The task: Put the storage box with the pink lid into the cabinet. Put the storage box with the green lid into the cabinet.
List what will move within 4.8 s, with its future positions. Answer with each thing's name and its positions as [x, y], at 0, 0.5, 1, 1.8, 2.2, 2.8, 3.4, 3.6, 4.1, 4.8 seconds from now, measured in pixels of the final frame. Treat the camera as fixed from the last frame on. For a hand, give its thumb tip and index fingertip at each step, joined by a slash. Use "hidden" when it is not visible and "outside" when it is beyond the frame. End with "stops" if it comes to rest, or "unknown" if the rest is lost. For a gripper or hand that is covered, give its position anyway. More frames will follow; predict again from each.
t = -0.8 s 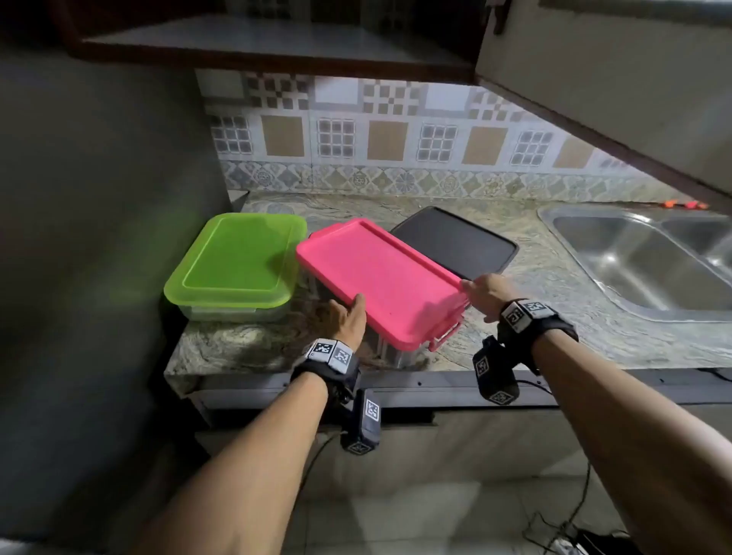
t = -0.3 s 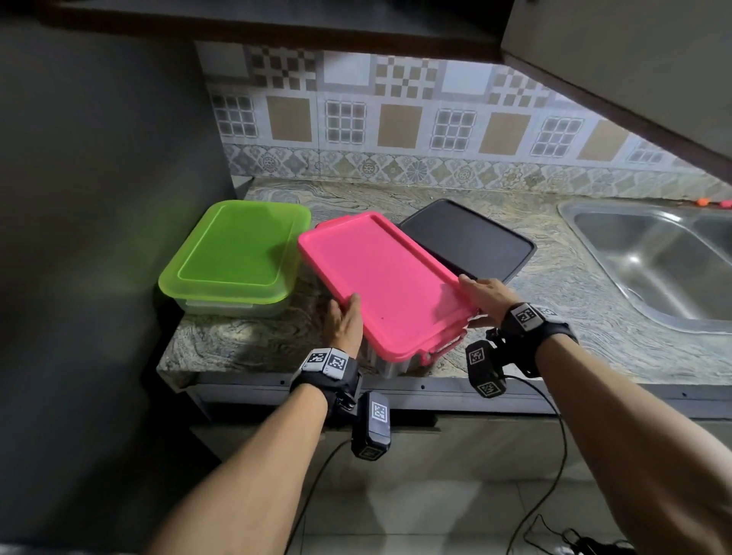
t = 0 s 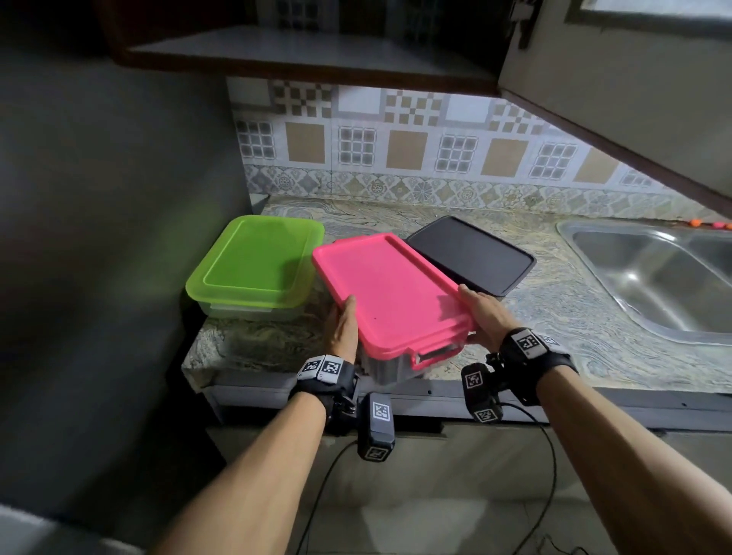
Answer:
storage box with pink lid: [392, 300] [375, 301] [316, 64] outside outside outside outside stops
storage box with green lid: [256, 266] [256, 266] [256, 266] [256, 266] [256, 266] [256, 266] [256, 266] [256, 266] [261, 262] [292, 278]
left hand: [351, 299]/[349, 301] [298, 285]/[319, 280] outside outside outside outside [155, 8]/outside [190, 175]/[181, 163] [225, 278]/[195, 269] [240, 287]/[228, 298]
right hand: [457, 286]/[446, 309] [467, 316]/[454, 320] [565, 71]/[550, 86] outside outside outside outside [285, 138]/[273, 148] [300, 269]/[309, 289] [329, 278]/[344, 284]

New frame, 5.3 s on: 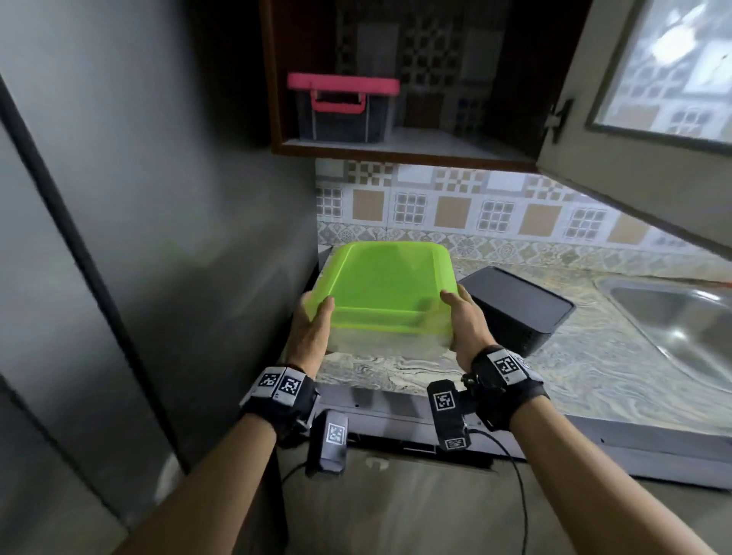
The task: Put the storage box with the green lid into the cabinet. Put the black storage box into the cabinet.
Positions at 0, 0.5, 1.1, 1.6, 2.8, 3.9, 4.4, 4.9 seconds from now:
storage box with green lid: [385, 295] [461, 221] [477, 125] [465, 132] stops
black storage box: [517, 308] [517, 308] [517, 308] [517, 308] [517, 308] [505, 300] [468, 298] [411, 290]
left hand: [330, 296]/[321, 290] [368, 221]/[371, 220] [413, 85]/[385, 96] [410, 79]/[395, 122] [421, 166]/[407, 135] [482, 302]/[468, 310] [436, 296]/[437, 307] [384, 284]/[384, 297]
right hand: [440, 294]/[439, 279] [580, 219]/[570, 200] [572, 98]/[561, 102] [548, 67]/[533, 104] [524, 151]/[520, 160] [541, 294]/[550, 299] [500, 295]/[500, 305] [449, 285]/[439, 293]

